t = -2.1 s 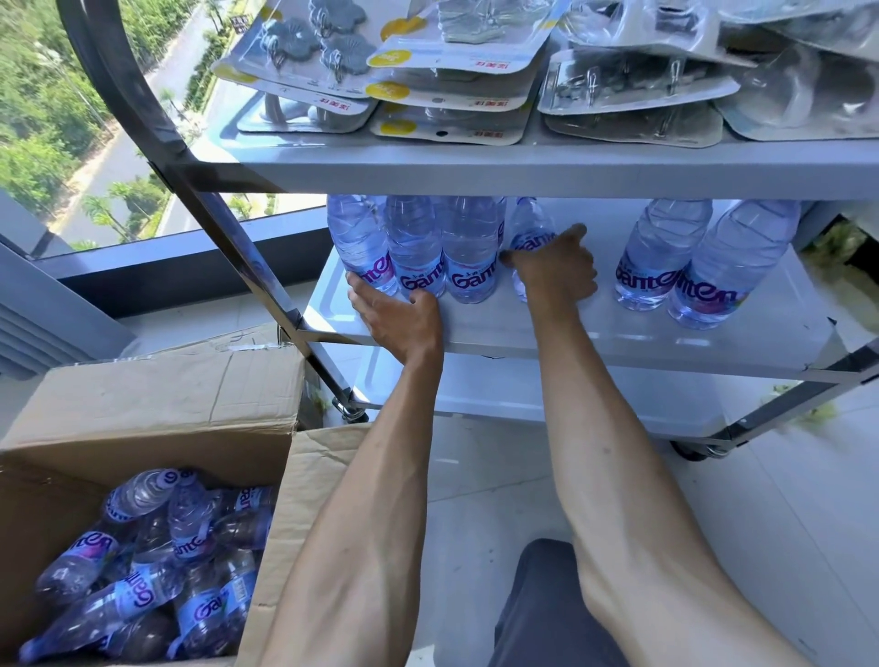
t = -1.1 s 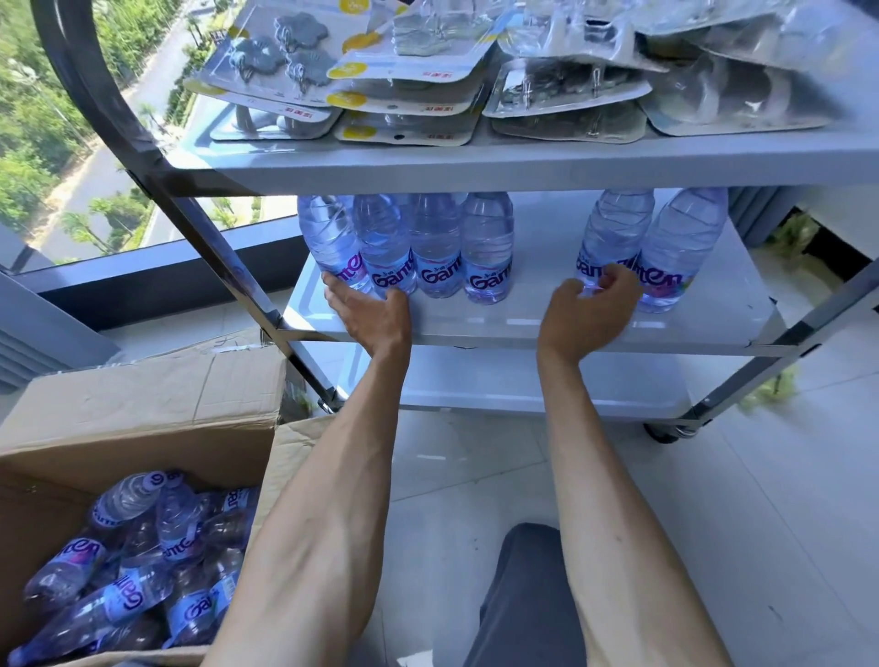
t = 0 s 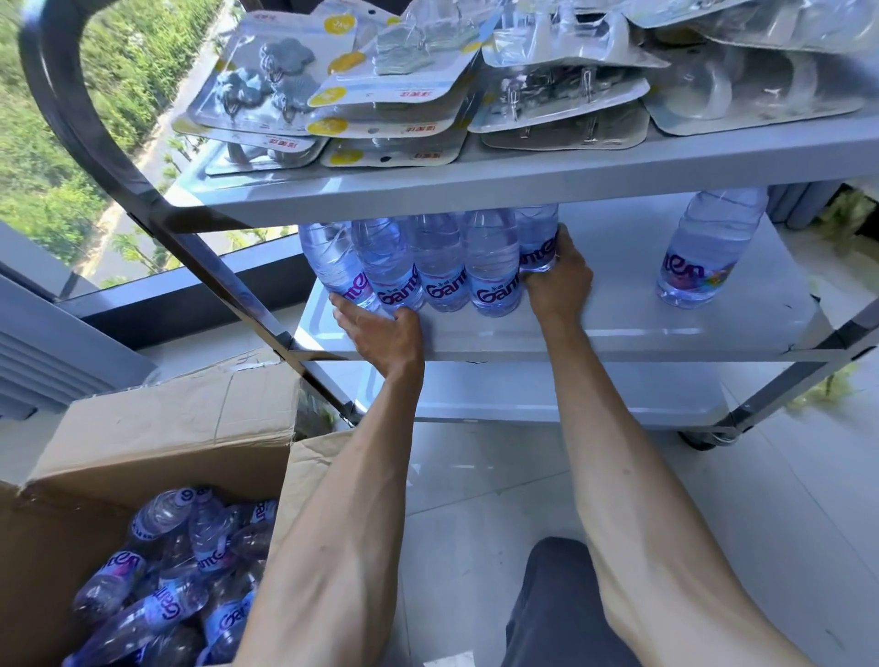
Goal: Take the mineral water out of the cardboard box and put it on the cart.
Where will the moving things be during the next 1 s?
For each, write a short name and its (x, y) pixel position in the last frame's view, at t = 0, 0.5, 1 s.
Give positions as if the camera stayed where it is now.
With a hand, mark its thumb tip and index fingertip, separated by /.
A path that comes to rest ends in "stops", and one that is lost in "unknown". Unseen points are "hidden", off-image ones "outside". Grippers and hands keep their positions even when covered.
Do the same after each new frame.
Ganten water bottle: (709, 249) (709, 249) (689, 243)
right hand: (528, 262)/(549, 237) (586, 278)/(594, 259) (644, 256)/(720, 255)

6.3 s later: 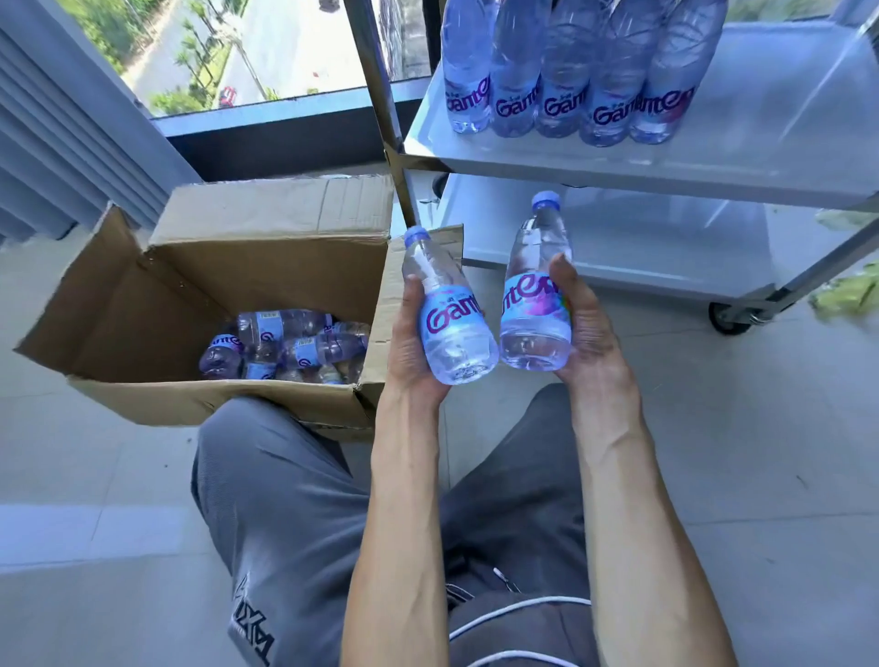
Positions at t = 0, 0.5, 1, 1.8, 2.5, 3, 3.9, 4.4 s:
Ganten water bottle: hidden (474, 295) (644, 173) (732, 86) (714, 91) (699, 91) (647, 94) (647, 88)
Ganten water bottle: hidden (567, 277) (785, 165) (850, 63) (823, 70) (801, 71) (752, 68) (741, 62)

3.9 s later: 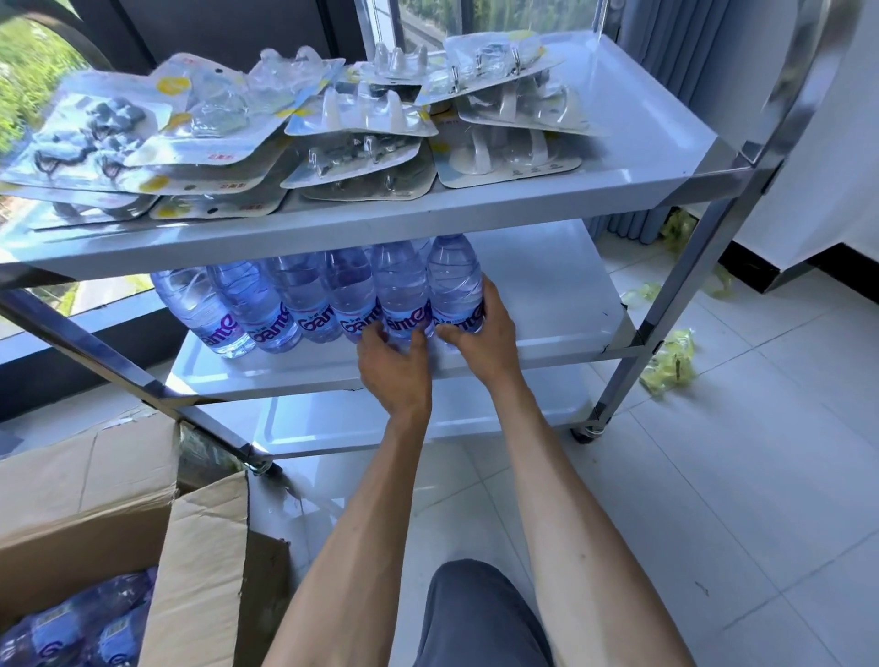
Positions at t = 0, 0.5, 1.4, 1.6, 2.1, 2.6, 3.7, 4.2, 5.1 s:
Ganten water bottle: hidden hidden hidden hidden hidden hidden (65, 624) (127, 524) (227, 439)
left hand: (420, 323)/(390, 323) (413, 317)/(389, 326) (100, 546)/(110, 531) (63, 630)/(71, 609) (32, 625)/(11, 617) (98, 614)/(76, 588) (44, 602)/(60, 607) (73, 548)/(90, 535) (206, 497)/(248, 465)
right hand: (433, 330)/(463, 277) (436, 316)/(468, 262) (242, 449)/(230, 433) (117, 524)/(109, 512) (133, 644)/(167, 618) (134, 643)/(135, 604) (9, 660)/(72, 586) (81, 543)/(141, 467) (172, 402)/(214, 360)

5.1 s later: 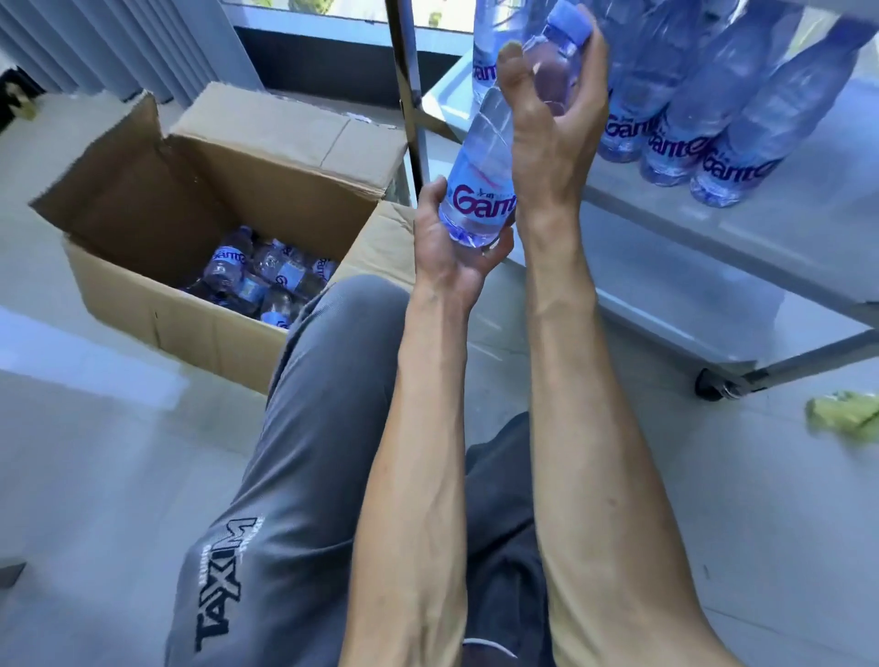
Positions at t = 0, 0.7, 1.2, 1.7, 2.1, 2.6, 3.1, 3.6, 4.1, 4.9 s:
Ganten water bottle: (505, 138) (619, 284) (505, 323) (469, 322) (464, 323) (571, 247) (788, 149) (779, 123) (776, 135) (764, 131)
left hand: (455, 180)/(488, 182) (567, 296)/(586, 311) (465, 324)/(492, 346) (429, 356)/(452, 339) (421, 334)/(471, 341) (528, 274)/(539, 287) (699, 153)/(674, 141) (685, 160)/(657, 147) (674, 166)/(650, 149) (677, 150)/(662, 145)
right hand: (515, 58)/(554, 47) (650, 238)/(660, 227) (530, 257)/(533, 275) (467, 232)/(502, 255) (477, 236)/(489, 241) (528, 242)/(585, 247) (738, 151)/(791, 157) (737, 127)/(816, 108) (709, 168)/(798, 140) (704, 160)/(788, 138)

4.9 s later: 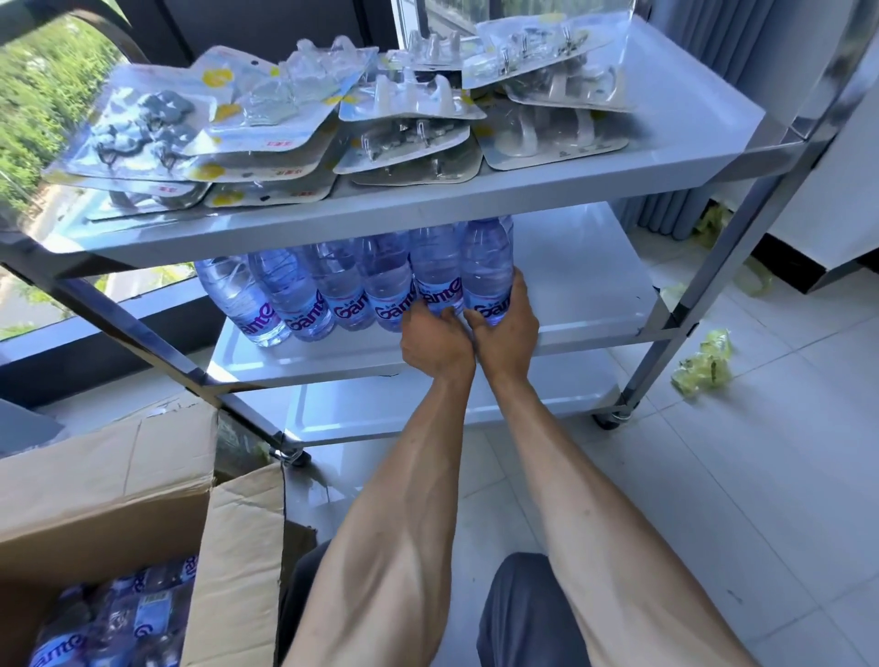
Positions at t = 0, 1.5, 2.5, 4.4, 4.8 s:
left hand: (442, 307)/(430, 308) (393, 341)/(339, 319) (421, 314)/(344, 317) unknown
right hand: (465, 309)/(506, 268) (420, 307)/(453, 273) (482, 305)/(542, 278) (140, 548)/(135, 534) (129, 541)/(131, 540)

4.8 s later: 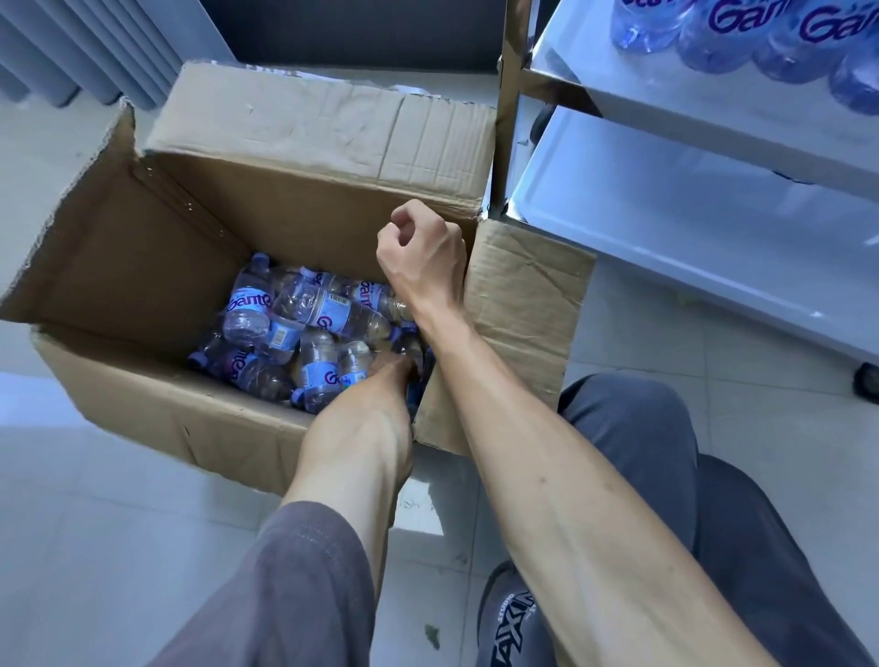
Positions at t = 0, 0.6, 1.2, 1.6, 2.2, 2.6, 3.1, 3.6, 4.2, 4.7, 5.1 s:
Ganten water bottle: hidden (385, 351) (432, 216) (645, 352) (821, 559) (873, 602) outside (853, 479) outside outside outside
right hand: (396, 227)/(394, 227) (401, 215)/(396, 222) (583, 191)/(574, 185) (758, 215)/(667, 254) outside outside outside (870, 569)/outside outside outside outside

